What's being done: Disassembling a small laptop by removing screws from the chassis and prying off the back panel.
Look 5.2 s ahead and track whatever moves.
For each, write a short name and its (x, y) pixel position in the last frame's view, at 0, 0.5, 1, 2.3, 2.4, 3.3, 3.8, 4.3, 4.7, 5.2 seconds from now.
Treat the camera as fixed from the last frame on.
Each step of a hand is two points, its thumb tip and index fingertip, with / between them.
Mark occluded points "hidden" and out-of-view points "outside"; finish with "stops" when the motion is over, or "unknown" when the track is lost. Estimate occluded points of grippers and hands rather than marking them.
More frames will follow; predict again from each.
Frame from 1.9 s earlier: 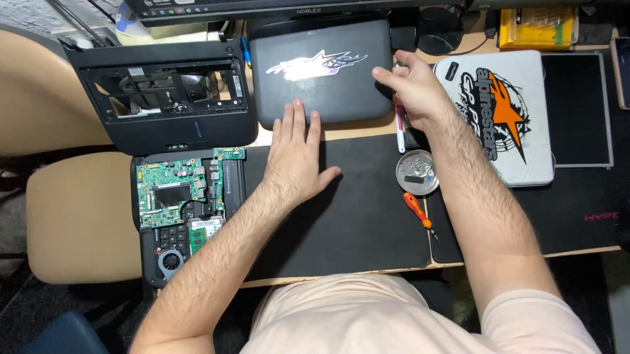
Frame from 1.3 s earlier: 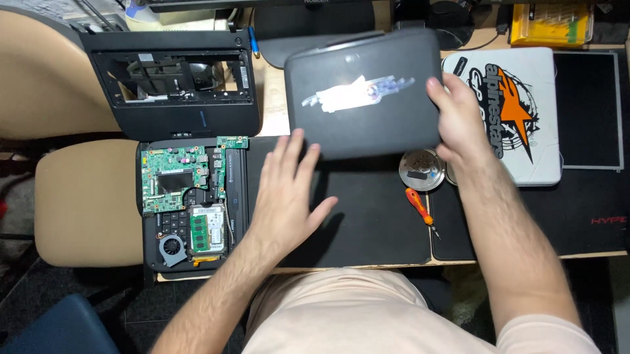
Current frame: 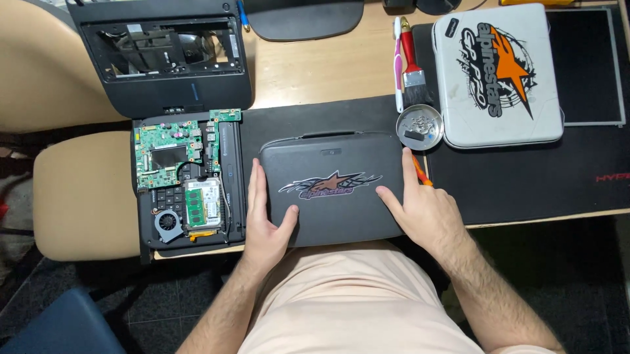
small grey laptop with star sticker: (333, 190) (332, 191) (329, 194) (324, 151) stops
left hand: (294, 206)/(259, 163) (293, 248)/(289, 194) (287, 258)/(291, 206) (273, 279)/(262, 299) (257, 265)/(247, 287) (253, 235)/(249, 228) (260, 238)/(256, 227) (264, 260)/(262, 244) (296, 267)/(281, 273) (292, 193)/(294, 175)
right hand: (378, 190)/(405, 153) (398, 240)/(409, 188) (397, 239)/(408, 194) (397, 221)/(405, 194) (404, 212)/(412, 195) (431, 183)/(433, 191) (427, 182)/(432, 191) (427, 183)/(432, 187) (434, 187)/(446, 208) (423, 184)/(434, 182)

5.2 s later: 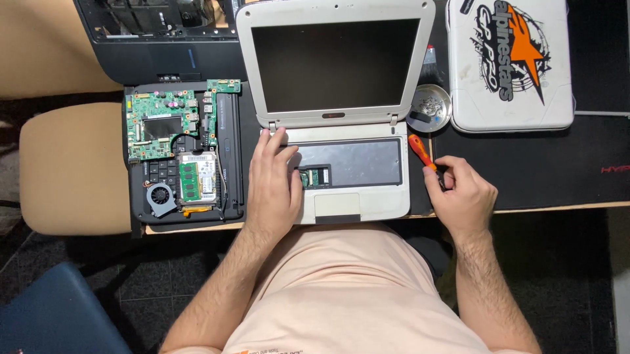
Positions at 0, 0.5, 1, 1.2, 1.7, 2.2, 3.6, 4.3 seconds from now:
orange screwdriver: (423, 155) (425, 156) (428, 157) (426, 156) (424, 162) (444, 166) (417, 161) (415, 164)
right hand: (429, 167)/(440, 165) (421, 167)/(436, 164) (429, 167)/(426, 166) (433, 163)/(417, 171) (428, 169)/(417, 172) (429, 175)/(446, 159) (408, 171)/(436, 144) (429, 165)/(416, 155)

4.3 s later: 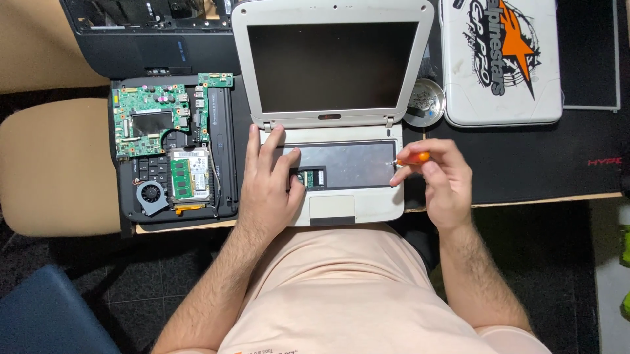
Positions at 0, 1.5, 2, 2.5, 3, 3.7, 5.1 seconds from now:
small grey laptop with star sticker: (330, 122) (330, 122) (330, 122) (330, 122) (330, 122) (330, 122) (336, 157)
orange screwdriver: (413, 159) (415, 153) (417, 150) (430, 145) (463, 120) (493, 89) (549, 152)
left hand: (291, 176)/(297, 151) (287, 171)/(298, 153) (288, 170)/(298, 152) (286, 169)/(297, 151) (286, 169)/(297, 151) (288, 172)/(294, 149) (199, 109)/(254, 125)
right hand: (427, 160)/(414, 150) (433, 143)/(414, 140) (444, 139)/(417, 129) (453, 141)/(436, 121) (494, 120)/(479, 103) (480, 82)/(483, 82) (515, 160)/(530, 165)

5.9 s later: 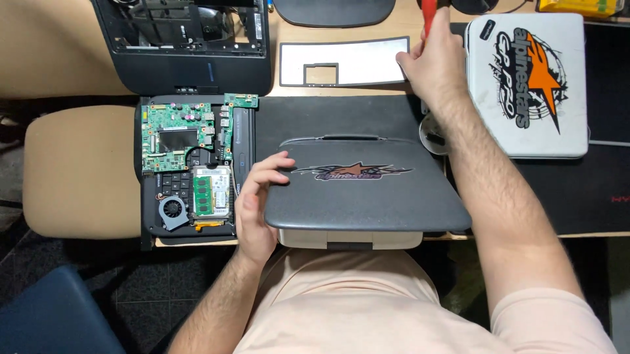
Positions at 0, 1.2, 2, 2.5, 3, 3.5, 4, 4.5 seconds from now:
small grey laptop with star sticker: (354, 189) (352, 176) (352, 151) (353, 155) (354, 154) (353, 153) (350, 154) (350, 164)
orange screwdriver: (429, 14) (415, 228) (468, 192) (475, 184) (475, 182) (471, 187) (484, 145) (486, 148)
left hand: (247, 195)/(286, 185) (245, 112)/(282, 114) (282, 195)/(275, 208) (246, 229)/(276, 164) (238, 210)/(272, 174) (270, 194)/(277, 170) (278, 143)/(257, 102) (267, 144)/(271, 130)
right hand: (406, 58)/(426, 39) (400, 234)/(404, 246) (471, 191)/(454, 208) (459, 180)/(452, 189) (454, 178)/(454, 191) (443, 183)/(454, 199) (445, 146)/(442, 138) (493, 147)/(455, 142)

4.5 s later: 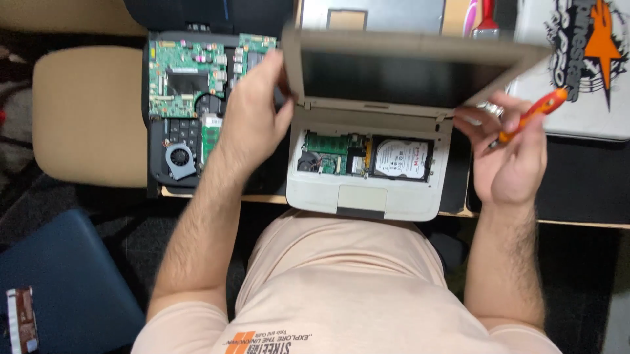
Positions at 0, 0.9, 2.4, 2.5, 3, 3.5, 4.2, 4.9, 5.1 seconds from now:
small grey laptop with star sticker: (375, 123) (369, 161) (313, 156) (332, 155) (360, 158) stops
orange screwdriver: (532, 116) (500, 172) (439, 159) (453, 158) (493, 159) (493, 161) (468, 159) (476, 154) (476, 153)
black laptop battery: hidden hidden (324, 103) (340, 103) (364, 113) stops
left hand: (286, 94)/(292, 76) (305, 217)/(304, 185) (235, 154)/(262, 145) (255, 154)/(262, 124) (290, 165)/(277, 126) (302, 168)/(293, 123) (386, 182)/(381, 137) (391, 187)/(385, 140) (391, 191)/(386, 138)
right hand: (541, 115)/(496, 108) (451, 183)/(481, 185) (404, 166)/(423, 173) (415, 162)/(435, 170) (451, 161)/(470, 169) (448, 161)/(470, 169) (433, 154)/(454, 144) (434, 151)/(460, 161) (435, 151)/(461, 160)

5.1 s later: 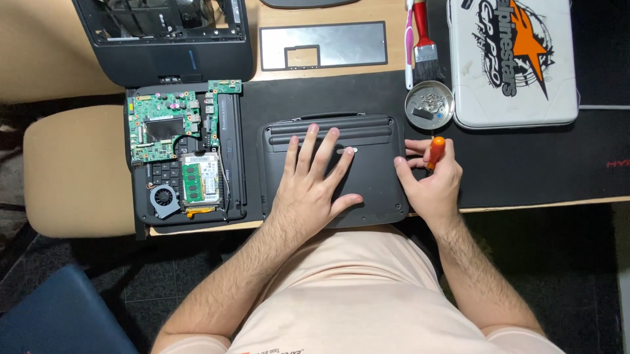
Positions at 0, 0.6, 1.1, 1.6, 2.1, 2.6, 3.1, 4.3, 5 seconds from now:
orange screwdriver: (435, 153) (413, 148) (373, 147) (391, 107) (344, 151) (346, 8) (315, 25) (402, 83) (378, 103)
black laptop battery: (330, 131) (333, 131) (331, 129) (335, 117) (323, 126) outside outside hidden hidden
left hand: (364, 199)/(352, 152) (319, 150)/(320, 118) (318, 141)/(328, 133) (318, 117)/(314, 106) (311, 147)/(309, 111) (336, 171)/(317, 134) (332, 167)/(321, 143) (323, 167)/(315, 149) (326, 167)/(318, 144)
right hand: (399, 157)/(423, 162) (387, 151)/(407, 134) (371, 143)/(381, 134) (366, 116)/(386, 113) (330, 135)/(344, 132) (357, 9)/outside (323, 33)/(327, 25) (382, 87)/(381, 79) (366, 111)/(386, 84)

